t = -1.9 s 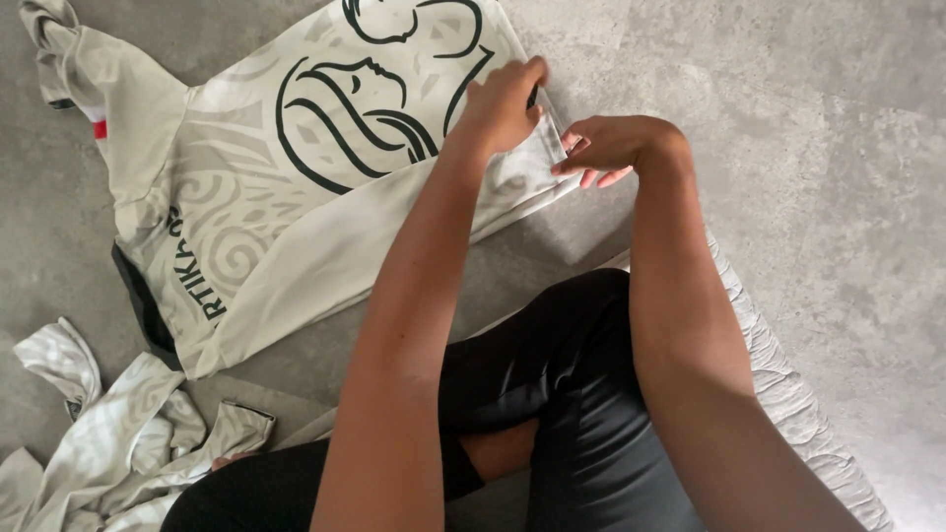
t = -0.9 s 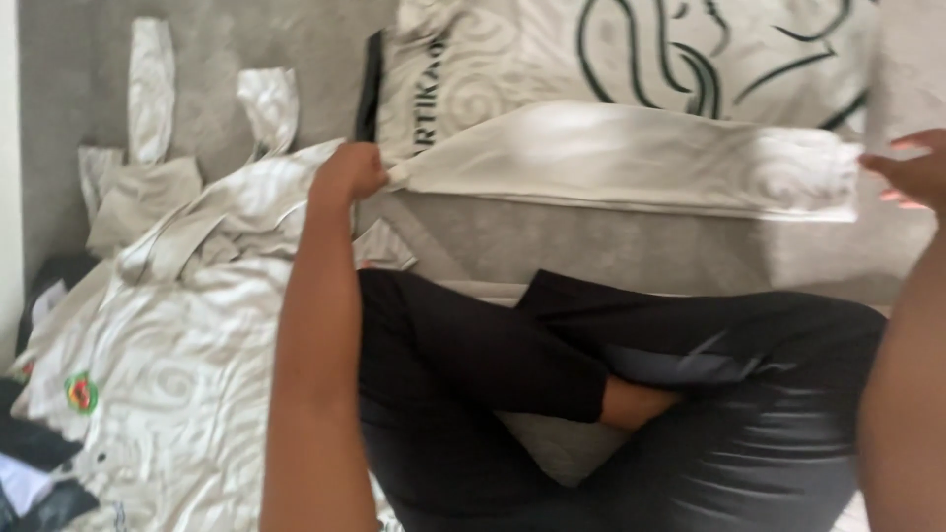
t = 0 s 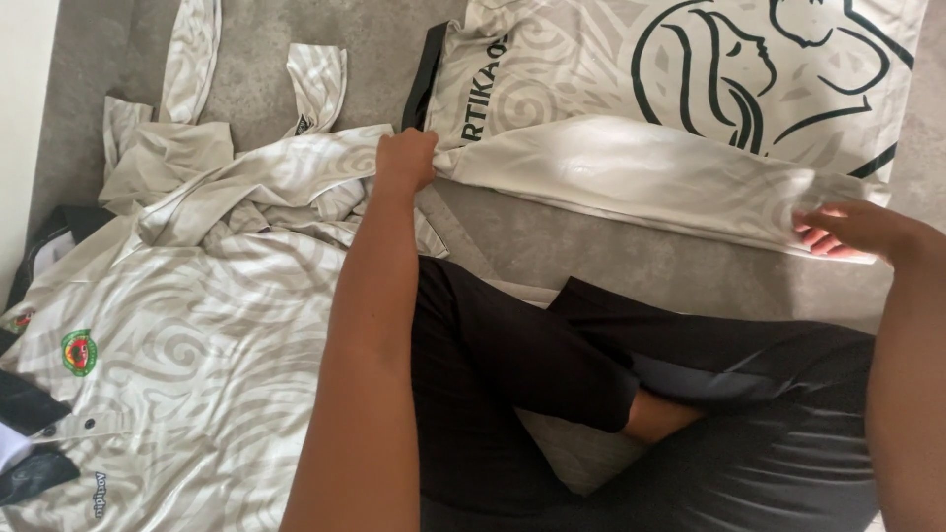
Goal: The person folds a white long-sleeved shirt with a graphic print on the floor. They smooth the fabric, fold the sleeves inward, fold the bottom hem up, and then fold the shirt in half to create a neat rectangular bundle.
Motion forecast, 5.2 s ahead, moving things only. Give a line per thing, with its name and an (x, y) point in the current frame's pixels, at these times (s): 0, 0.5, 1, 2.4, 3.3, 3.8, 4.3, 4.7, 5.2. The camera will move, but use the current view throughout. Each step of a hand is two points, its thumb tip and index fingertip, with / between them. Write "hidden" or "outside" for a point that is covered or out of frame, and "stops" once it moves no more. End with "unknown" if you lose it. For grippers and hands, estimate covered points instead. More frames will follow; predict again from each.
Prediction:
left hand: (424, 163)/(427, 159) (479, 184)/(469, 173) (497, 189)/(503, 181) (642, 180)/(636, 127) (463, 184)/(476, 157) (492, 190)/(477, 180) (482, 201)/(481, 187) (474, 187)/(479, 171) (476, 182)/(482, 178)
right hand: (796, 215)/(798, 235) (801, 218)/(803, 243) (770, 247)/(771, 232) (744, 230)/(744, 179) (783, 234)/(785, 184) (840, 170)/(862, 143) (722, 261)/(742, 246) (723, 259)/(729, 230) (728, 238)/(729, 226)

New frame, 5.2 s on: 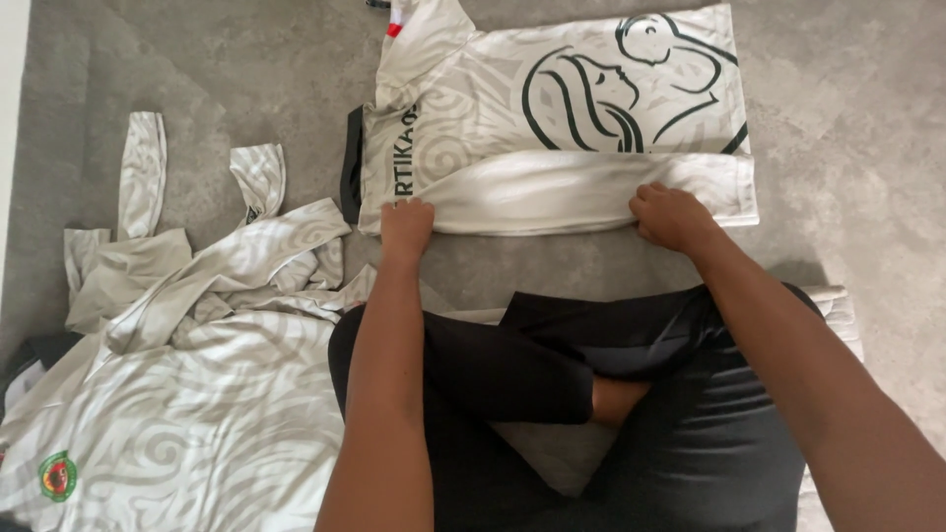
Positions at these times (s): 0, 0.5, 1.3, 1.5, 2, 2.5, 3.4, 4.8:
white long-sleeved shirt with dark green mother-and-child print: (550, 130) (548, 150) (551, 149) (545, 149) (548, 152) (548, 151) (538, 155) (540, 158)
left hand: (417, 227)/(421, 223) (421, 251)/(423, 251) (367, 243)/(364, 237) (378, 258)/(371, 249) (370, 269)/(364, 254) (357, 249)/(363, 247) (419, 257)/(407, 254) (449, 260)/(449, 255)
right hand: (644, 226)/(643, 216) (648, 249)/(650, 239) (634, 255)/(657, 248) (623, 247)/(655, 250) (623, 242)/(658, 250) (625, 242)/(660, 249) (663, 225)/(679, 232) (758, 213)/(767, 214)

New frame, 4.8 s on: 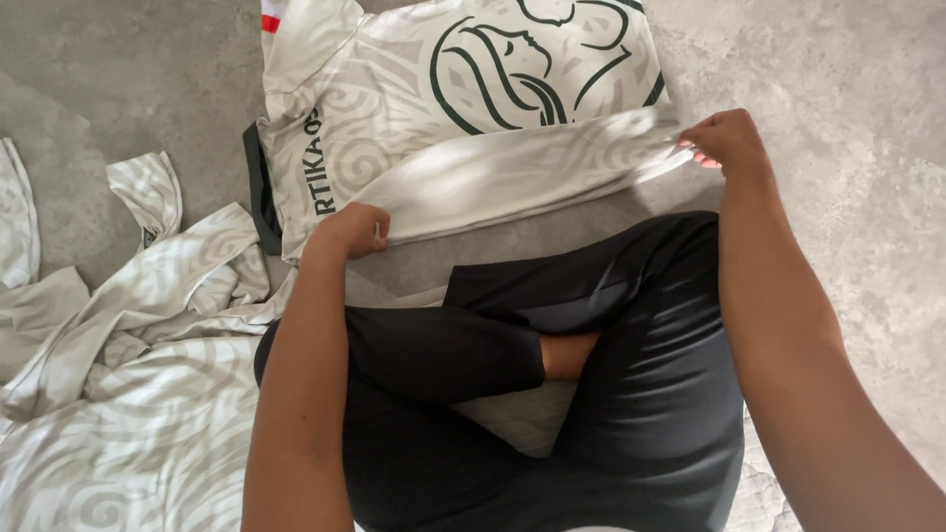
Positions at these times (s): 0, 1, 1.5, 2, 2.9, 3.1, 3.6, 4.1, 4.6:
white long-sleeved shirt with dark green mother-and-child print: (458, 118) (461, 114) (459, 112) (467, 112) (465, 113) (465, 113) (470, 123) (475, 142) (476, 137)
left hand: (383, 243)/(382, 238) (407, 247)/(403, 236) (418, 245)/(416, 230) (426, 249)/(424, 235) (379, 157)/(368, 146) (332, 85)/(327, 68) (309, 26)/(312, 31) (328, 118)/(317, 126) (337, 116)/(300, 84)
right hand: (681, 141)/(690, 139) (625, 158)/(639, 150) (585, 190)/(603, 180) (587, 178)/(608, 177) (566, 112)/(580, 111) (568, 45)/(570, 23) outside (625, 63)/(626, 55) (611, 83)/(603, 52)

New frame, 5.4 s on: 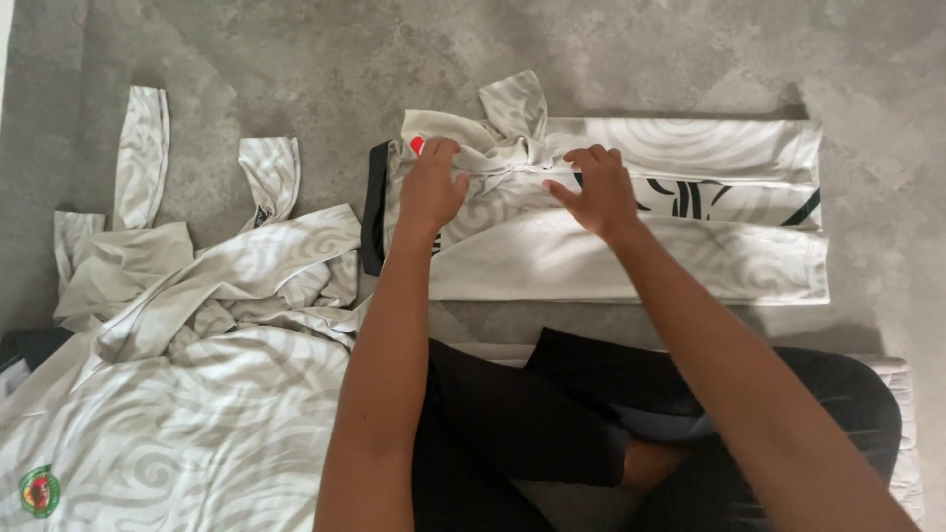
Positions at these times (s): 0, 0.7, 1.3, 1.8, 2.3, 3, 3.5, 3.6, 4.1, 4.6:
left hand: (465, 178)/(461, 154) (464, 178)/(450, 151) (434, 147)/(429, 139) (506, 188)/(512, 173) (503, 176)/(505, 169) (498, 155)/(500, 156) (500, 155)/(506, 149) (496, 157)/(502, 146) (464, 149)/(473, 127) (478, 155)/(467, 140)
right hand: (550, 185)/(565, 163) (585, 172)/(601, 137) (650, 189)/(641, 174) (624, 231)/(634, 210) (701, 197)/(690, 176) (721, 196)/(713, 184) (701, 212)/(709, 200) (705, 224)/(707, 213) (800, 124)/(805, 114) (772, 144)/(757, 149)

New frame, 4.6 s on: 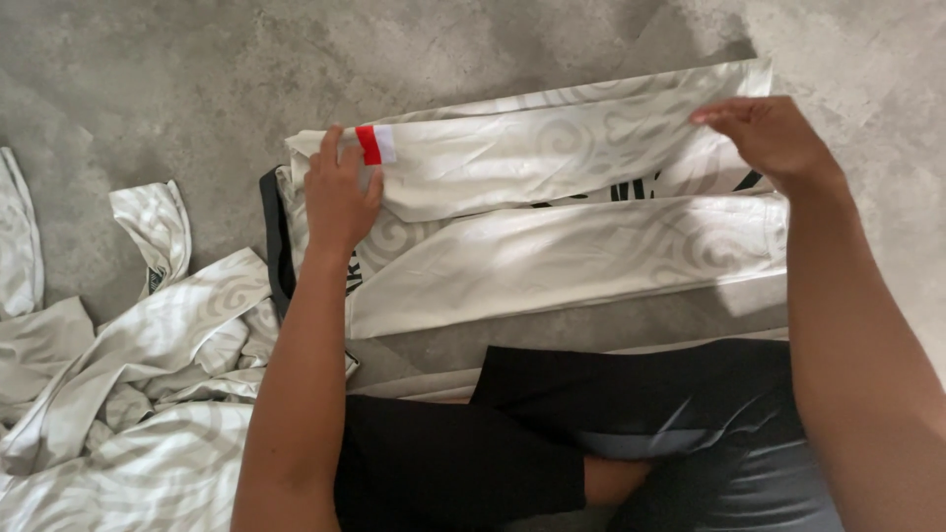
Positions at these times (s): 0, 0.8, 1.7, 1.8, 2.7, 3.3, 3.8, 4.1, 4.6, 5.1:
left hand: (378, 171)/(362, 155) (415, 175)/(382, 138) (449, 183)/(419, 136) (450, 185)/(413, 140) (310, 167)/(303, 152) (295, 156)/(275, 146) (325, 160)/(313, 171) (296, 162)/(281, 158) (295, 164)/(295, 143) (414, 169)/(381, 126)
right hand: (706, 114)/(692, 118) (746, 103)/(745, 80) (593, 155)/(591, 107) (599, 150)/(596, 106) (579, 160)/(577, 114) (576, 162)/(579, 115) (577, 161)/(579, 115) (576, 161)/(579, 114) (577, 162)/(579, 116) (607, 135)/(608, 91)

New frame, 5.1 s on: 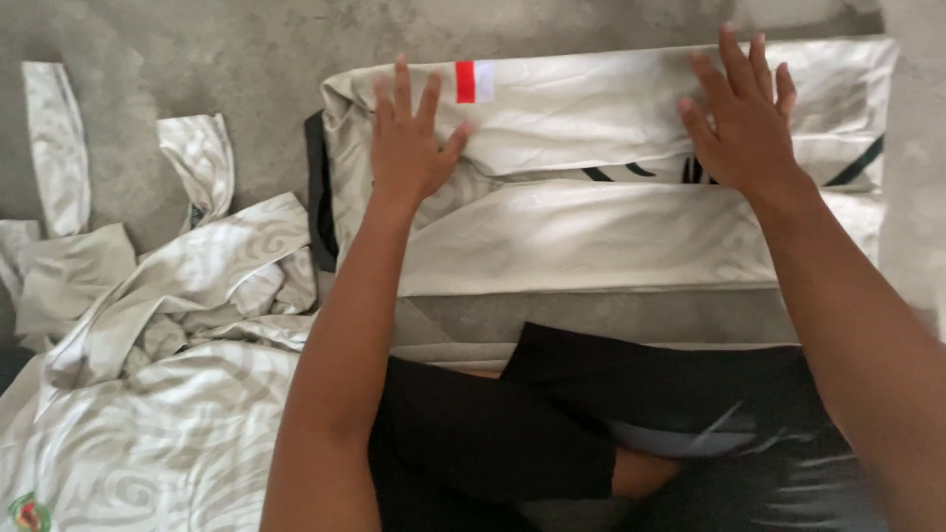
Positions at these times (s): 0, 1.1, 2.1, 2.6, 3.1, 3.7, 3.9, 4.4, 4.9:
left hand: (462, 129)/(432, 78) (480, 136)/(444, 88) (528, 166)/(499, 103) (528, 164)/(502, 105) (531, 166)/(507, 108) (530, 167)/(506, 110) (529, 168)/(506, 108) (552, 119)/(545, 82) (811, 88)/(861, 98)
right hand: (681, 107)/(687, 59) (677, 110)/(693, 53) (740, 97)/(776, 48) (619, 142)/(637, 81) (774, 101)/(802, 54) (747, 109)/(766, 61) (856, 80)/(880, 51) (862, 229)/(872, 228) (832, 223)/(855, 221)

